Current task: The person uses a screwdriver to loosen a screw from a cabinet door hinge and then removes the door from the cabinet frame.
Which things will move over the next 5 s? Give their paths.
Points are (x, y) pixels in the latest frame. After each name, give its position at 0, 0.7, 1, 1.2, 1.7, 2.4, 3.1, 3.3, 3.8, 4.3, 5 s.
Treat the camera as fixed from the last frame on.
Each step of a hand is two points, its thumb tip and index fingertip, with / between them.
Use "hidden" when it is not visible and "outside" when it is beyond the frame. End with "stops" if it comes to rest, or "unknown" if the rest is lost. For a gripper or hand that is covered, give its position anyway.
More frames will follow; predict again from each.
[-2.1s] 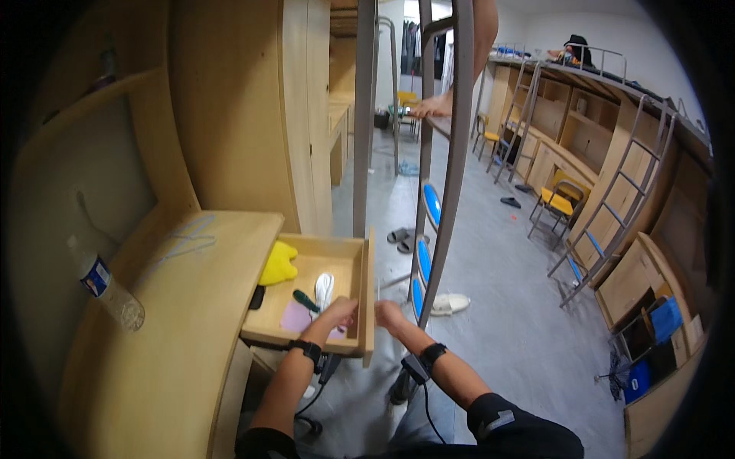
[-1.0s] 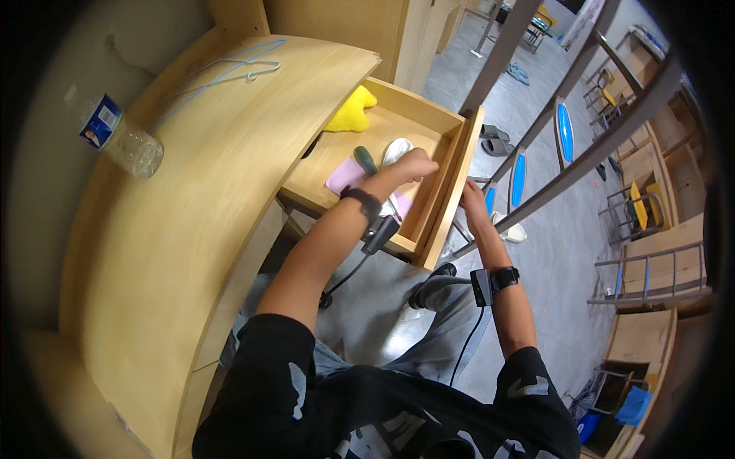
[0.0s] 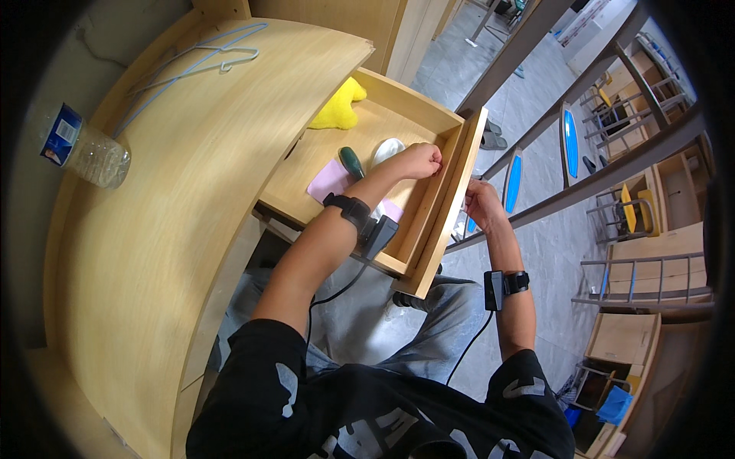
silver metal drawer handle: hidden hidden hidden hidden hidden hidden hidden hidden (447, 192) (465, 169) (450, 185)
left hand: (437, 165)/(437, 162) (436, 165)/(435, 164) (440, 164)/(436, 165) (440, 167)/(436, 169) (446, 170)/(443, 172) (444, 164)/(444, 162) (449, 169)/(441, 172) (441, 163)/(438, 168) (453, 161)/(433, 168) (454, 180)/(424, 178) (449, 176)/(415, 174)
right hand: (465, 179)/(455, 182) (459, 185)/(460, 178) (464, 182)/(460, 181) (461, 187)/(457, 189) (468, 183)/(460, 187) (464, 179)/(455, 182) (464, 180)/(456, 188) (461, 186)/(454, 189) (445, 193)/(444, 193) (470, 177)/(480, 158) (458, 182)/(451, 179)

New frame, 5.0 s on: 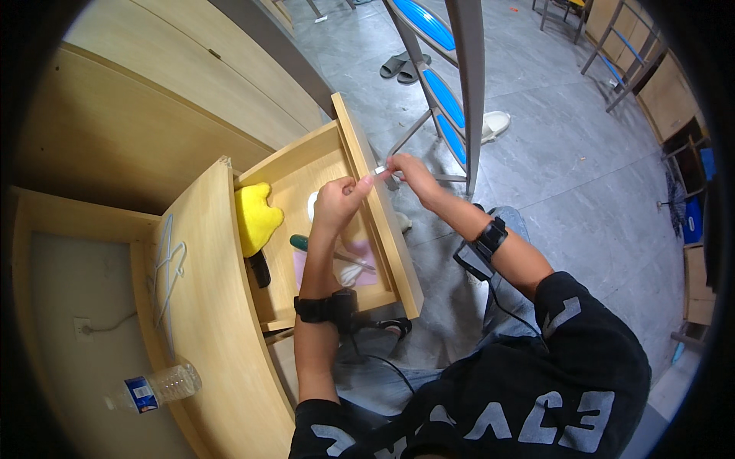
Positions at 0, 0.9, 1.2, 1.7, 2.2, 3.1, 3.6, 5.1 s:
silver metal drawer handle: (387, 173) (389, 173) (388, 168) (387, 177) (382, 170) (389, 167) (392, 175) (395, 194)
left hand: (369, 179)/(352, 199) (372, 177)/(356, 197) (370, 178)/(357, 195) (372, 177)/(360, 196) (371, 177)/(359, 195) (365, 175)/(356, 197) (367, 175)/(357, 198) (354, 170)/(359, 183)
right hand: (390, 164)/(383, 168) (389, 177)/(386, 170) (387, 170)/(387, 166) (389, 165)/(383, 162) (389, 157)/(379, 153) (390, 171)/(388, 165) (392, 175)/(387, 171) (370, 166)/(384, 182)

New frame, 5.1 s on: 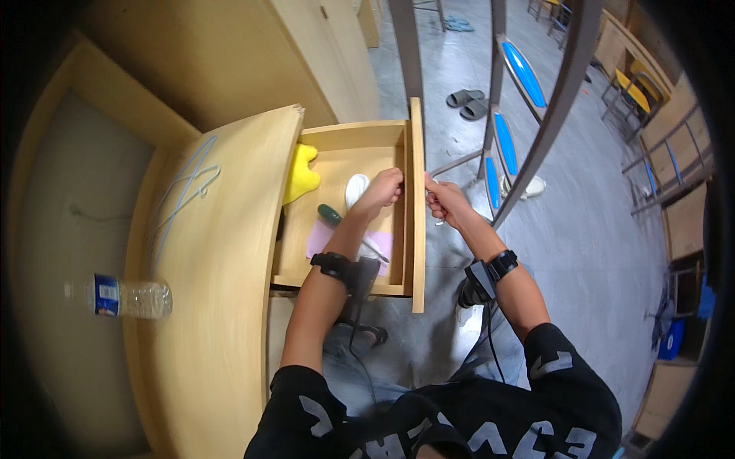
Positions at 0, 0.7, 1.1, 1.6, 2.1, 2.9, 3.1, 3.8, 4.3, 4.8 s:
silver metal drawer handle: (435, 207) (484, 225) (361, 349) (289, 435) (252, 452) (254, 448) (252, 451) outside outside hidden
left hand: (409, 170)/(409, 183) (346, 151)/(351, 159) (252, 295)/(268, 297) outside outside outside outside outside outside outside
right hand: (424, 173)/(430, 192) (483, 220)/(476, 221) (343, 308)/(332, 311) (269, 402)/(276, 405) (241, 429)/(248, 430) (244, 427)/(252, 428) (243, 429)/(250, 430) (241, 441)/(247, 441) (248, 441)/(253, 443) (251, 448)/(252, 446)

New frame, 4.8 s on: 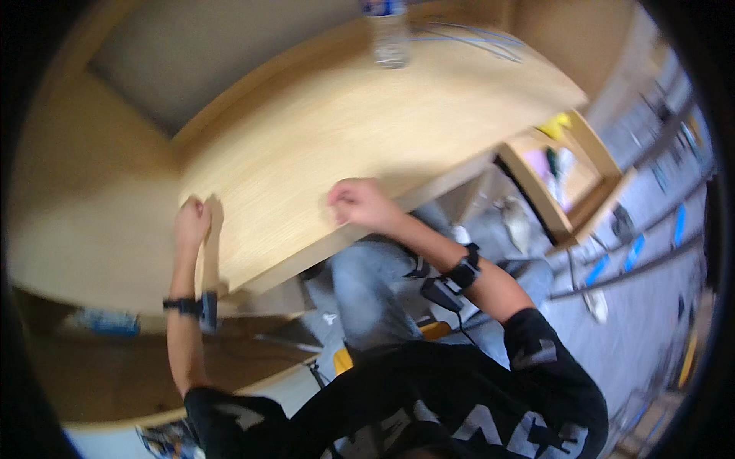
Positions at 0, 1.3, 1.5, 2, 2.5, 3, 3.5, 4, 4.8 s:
wooden desk drawer: (565, 174) (565, 174) (565, 174) (565, 174) (565, 174) (551, 142) hidden hidden hidden
green-handled screwdriver: (552, 166) (549, 162) (545, 161) (605, 192) (602, 238) (569, 183) (543, 197) (449, 271) (139, 369)
left hand: (208, 203)/(202, 209) (364, 222)/(377, 173) (360, 223)/(371, 174) (361, 224)/(371, 177) (358, 223)/(371, 175) (359, 221)/(371, 173) (368, 217)/(376, 168) (405, 220)/(412, 195) (169, 391)/(156, 379)
right hand: (333, 202)/(331, 203) (549, 199)/(549, 201) (541, 193)/(544, 196) (637, 210)/(628, 203) (621, 274)/(617, 266) (591, 218)/(585, 210) (571, 188)/(565, 187) (461, 194)/(462, 198) (151, 416)/(143, 404)

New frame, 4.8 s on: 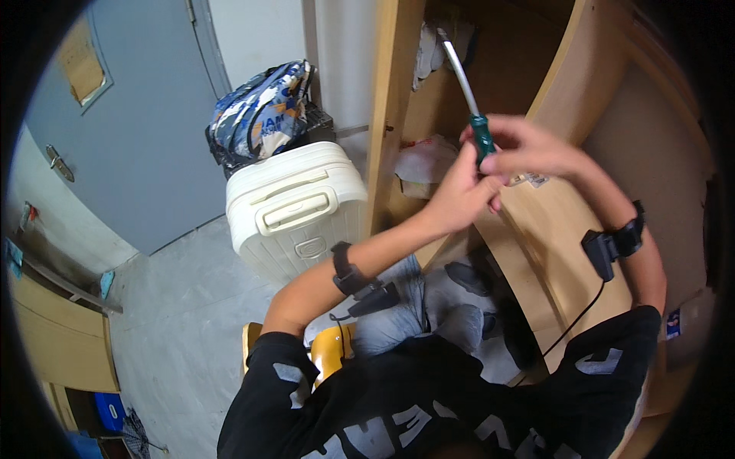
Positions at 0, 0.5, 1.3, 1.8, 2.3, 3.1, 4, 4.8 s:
green-handled screwdriver: (478, 120) (457, 157) (503, 248) (434, 237) (440, 247) (455, 151) (545, 132) (462, 155)
left hand: (513, 179)/(511, 160) (471, 246)/(478, 205) (508, 242)/(512, 255) (441, 238)/(442, 247) (449, 249)/(451, 260) (393, 130)/(376, 105) (391, 136)/(374, 116) (403, 142)/(397, 128)
right hand: (498, 146)/(478, 125) (469, 182)/(473, 190) (511, 384)/(521, 370) (460, 428)/(465, 425) (492, 394)/(497, 390) (478, 165)/(465, 171) (543, 147)/(524, 142) (488, 156)/(478, 169)

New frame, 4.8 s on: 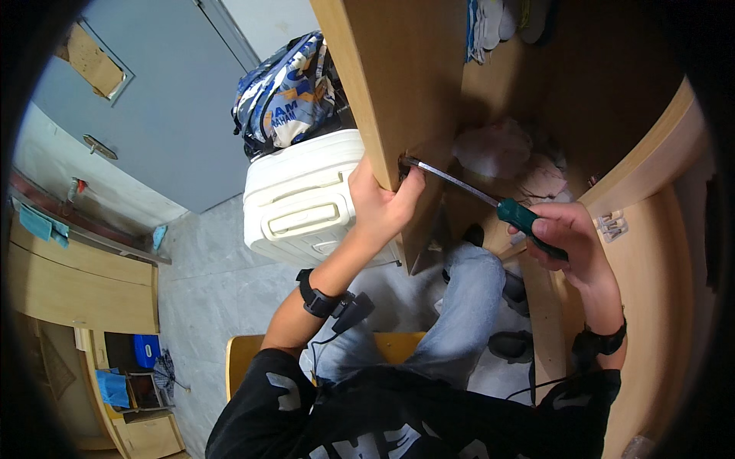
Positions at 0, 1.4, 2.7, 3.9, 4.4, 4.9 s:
green-handled screwdriver: (501, 207) (510, 192) (490, 176) (487, 196) (493, 197) (511, 190)
wooden cabinet door: (408, 115) (407, 112) (393, 118) (409, 103) (413, 105) (426, 97)
left hand: (415, 167)/(406, 146) (423, 168)/(414, 147) (403, 151)/(390, 137) (402, 206)/(408, 183) (437, 208)/(434, 186) (443, 163)/(446, 166)
right hand: (540, 222)/(521, 232) (558, 189)/(548, 185) (548, 178)/(527, 198) (536, 196)/(512, 204) (530, 222)/(536, 205) (574, 190)/(550, 183)

